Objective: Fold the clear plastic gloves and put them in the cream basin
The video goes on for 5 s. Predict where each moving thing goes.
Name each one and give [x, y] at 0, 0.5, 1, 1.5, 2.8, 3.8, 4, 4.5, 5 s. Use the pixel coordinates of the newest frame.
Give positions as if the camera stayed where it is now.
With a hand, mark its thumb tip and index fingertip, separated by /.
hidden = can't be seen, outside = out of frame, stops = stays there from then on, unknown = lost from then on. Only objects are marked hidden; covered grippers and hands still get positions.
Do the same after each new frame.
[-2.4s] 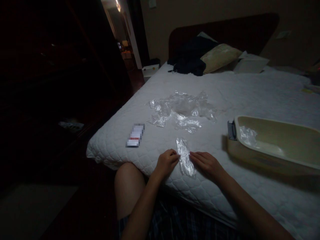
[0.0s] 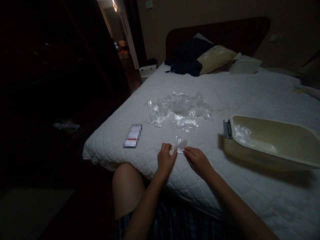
clear plastic glove: [180, 145] [180, 145] [181, 147] [184, 148] [315, 130] [274, 141] [270, 143] stops
left hand: [175, 150]/[174, 148] [176, 156]/[180, 150] [177, 154]/[180, 150] [178, 153]/[177, 145] [176, 149]/[174, 149] stops
right hand: [187, 156]/[183, 152] [187, 156]/[183, 151] [187, 156]/[185, 147] [192, 155]/[188, 151] [309, 131]/[298, 132] unknown

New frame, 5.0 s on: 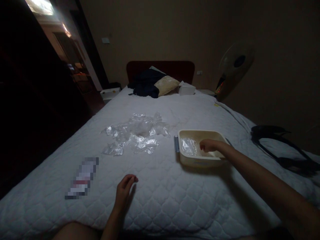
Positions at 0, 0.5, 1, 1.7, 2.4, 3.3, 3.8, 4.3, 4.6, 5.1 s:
clear plastic glove: [146, 145] [146, 145] [146, 145] [144, 145] [149, 151] [136, 175] [134, 183] [135, 184] [134, 179] [137, 179]
left hand: [134, 178]/[135, 179] [134, 178]/[135, 179] [134, 177]/[135, 179] [130, 177]/[133, 180] [130, 176]/[132, 179] [126, 177]/[130, 177] [119, 177]/[123, 177] [118, 177]/[123, 177] [122, 177]/[122, 172] [119, 175]/[122, 176]

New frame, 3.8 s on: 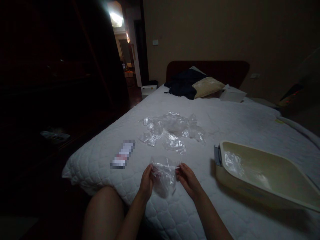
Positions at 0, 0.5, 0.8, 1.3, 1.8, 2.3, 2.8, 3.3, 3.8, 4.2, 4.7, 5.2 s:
clear plastic glove: [165, 177] [165, 178] [165, 174] [168, 175] [164, 183] [168, 195] [168, 195] [171, 189] [168, 191] [168, 196] stops
left hand: [152, 165]/[155, 167] [151, 165]/[154, 167] [156, 167]/[155, 162] [153, 164]/[154, 166] [150, 165]/[153, 172] [162, 168]/[166, 180] [159, 166]/[164, 177] [156, 168]/[158, 162] [158, 167]/[158, 169] [158, 165]/[158, 172] stops
right hand: [181, 166]/[181, 168] [181, 165]/[180, 167] [183, 165]/[182, 166] [187, 163]/[185, 166] [186, 163]/[183, 165] [176, 171]/[176, 172] [173, 175]/[174, 176] [182, 165]/[183, 168] [180, 168]/[179, 163] [179, 170]/[178, 168] [177, 174]/[177, 169] [179, 169]/[178, 170]

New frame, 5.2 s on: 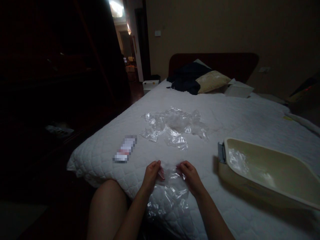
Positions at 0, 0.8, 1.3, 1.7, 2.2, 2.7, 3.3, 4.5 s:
clear plastic glove: [170, 192] [171, 188] [171, 182] [171, 182] [172, 181] [173, 180] [172, 178] [176, 176]
left hand: [160, 161]/[161, 169] [162, 163]/[163, 164] [159, 161]/[158, 158] [158, 166]/[153, 158] [159, 168]/[157, 160] [160, 168]/[158, 160] [158, 170]/[159, 165] [183, 216]/[181, 199]
right hand: [181, 165]/[180, 166] [187, 159]/[186, 164] [187, 160]/[186, 159] [186, 160]/[187, 158] [186, 161]/[188, 158] [189, 161]/[190, 158] [194, 181]/[194, 178] [196, 177]/[196, 175]

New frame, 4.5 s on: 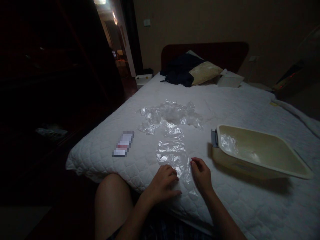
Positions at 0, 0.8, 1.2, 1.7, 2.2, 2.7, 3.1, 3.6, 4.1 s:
clear plastic glove: [174, 163] [173, 164] [173, 167] [174, 166] [174, 166] [175, 169] [175, 169] [175, 171] [175, 173]
left hand: [182, 196]/[179, 182] [176, 191]/[178, 180] [156, 158]/[156, 158] [160, 149]/[159, 151] [160, 151]/[159, 150] [159, 152]/[159, 151] [159, 153]/[159, 150] [159, 154]/[159, 151] [159, 154]/[159, 153]
right hand: [192, 162]/[192, 160] [192, 162]/[191, 161] [192, 157]/[191, 156] [185, 150]/[184, 151] [187, 151]/[185, 151] stops

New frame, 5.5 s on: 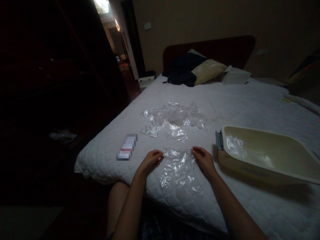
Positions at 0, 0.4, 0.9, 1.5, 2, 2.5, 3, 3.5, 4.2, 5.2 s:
left hand: [164, 153]/[163, 155] [168, 155]/[167, 155] [166, 154]/[164, 155] [168, 158]/[167, 155] [168, 158]/[168, 156] [167, 160]/[168, 155] [166, 160]/[167, 154] [166, 159]/[165, 158] [163, 162]/[166, 157] [161, 161]/[166, 161]
right hand: [193, 151]/[193, 148] [193, 151]/[193, 149] [195, 150]/[194, 152] [191, 156]/[190, 156] [190, 157]/[190, 155] [192, 155]/[191, 155] [192, 157]/[190, 154] [192, 156]/[192, 155] [194, 156]/[192, 154] [195, 160]/[191, 159]

